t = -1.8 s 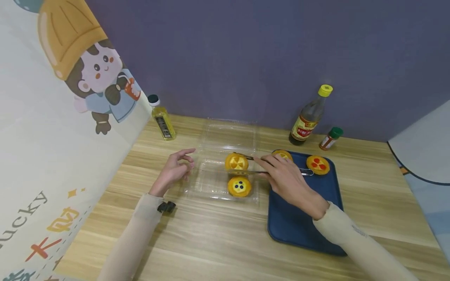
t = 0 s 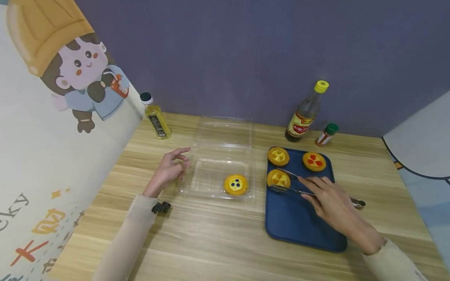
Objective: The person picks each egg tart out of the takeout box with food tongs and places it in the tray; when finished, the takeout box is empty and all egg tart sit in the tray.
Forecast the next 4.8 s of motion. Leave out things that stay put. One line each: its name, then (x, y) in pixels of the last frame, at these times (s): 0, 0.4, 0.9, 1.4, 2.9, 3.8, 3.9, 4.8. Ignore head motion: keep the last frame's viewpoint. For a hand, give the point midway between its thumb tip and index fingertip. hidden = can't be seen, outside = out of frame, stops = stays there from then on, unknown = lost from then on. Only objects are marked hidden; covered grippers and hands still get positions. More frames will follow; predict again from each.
egg tart with blueberries: (236, 185) (236, 185) (236, 185) (236, 185) (232, 181) (230, 178) stops
metal food tongs: (316, 191) (316, 191) (319, 192) (324, 192) (268, 176) (264, 174) (264, 174) (261, 176)
right hand: (303, 189) (303, 189) (306, 189) (310, 189) (256, 179) (251, 178) stops

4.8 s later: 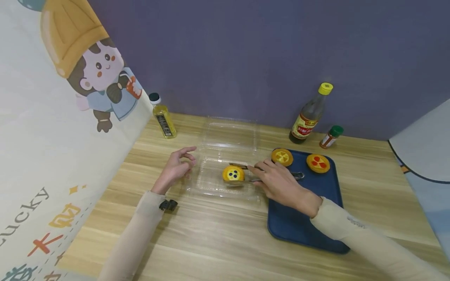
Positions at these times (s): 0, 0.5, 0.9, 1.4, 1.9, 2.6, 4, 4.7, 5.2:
egg tart with blueberries: (233, 175) (234, 172) (253, 163) (294, 166) (319, 177) (318, 185) (318, 189) stops
metal food tongs: (264, 175) (267, 176) (291, 174) (336, 184) (359, 200) (357, 208) (362, 208) (383, 193) (379, 196)
right hand: (253, 176) (255, 176) (279, 173) (320, 177) (346, 191) (345, 199) (352, 201) (375, 185) (376, 187)

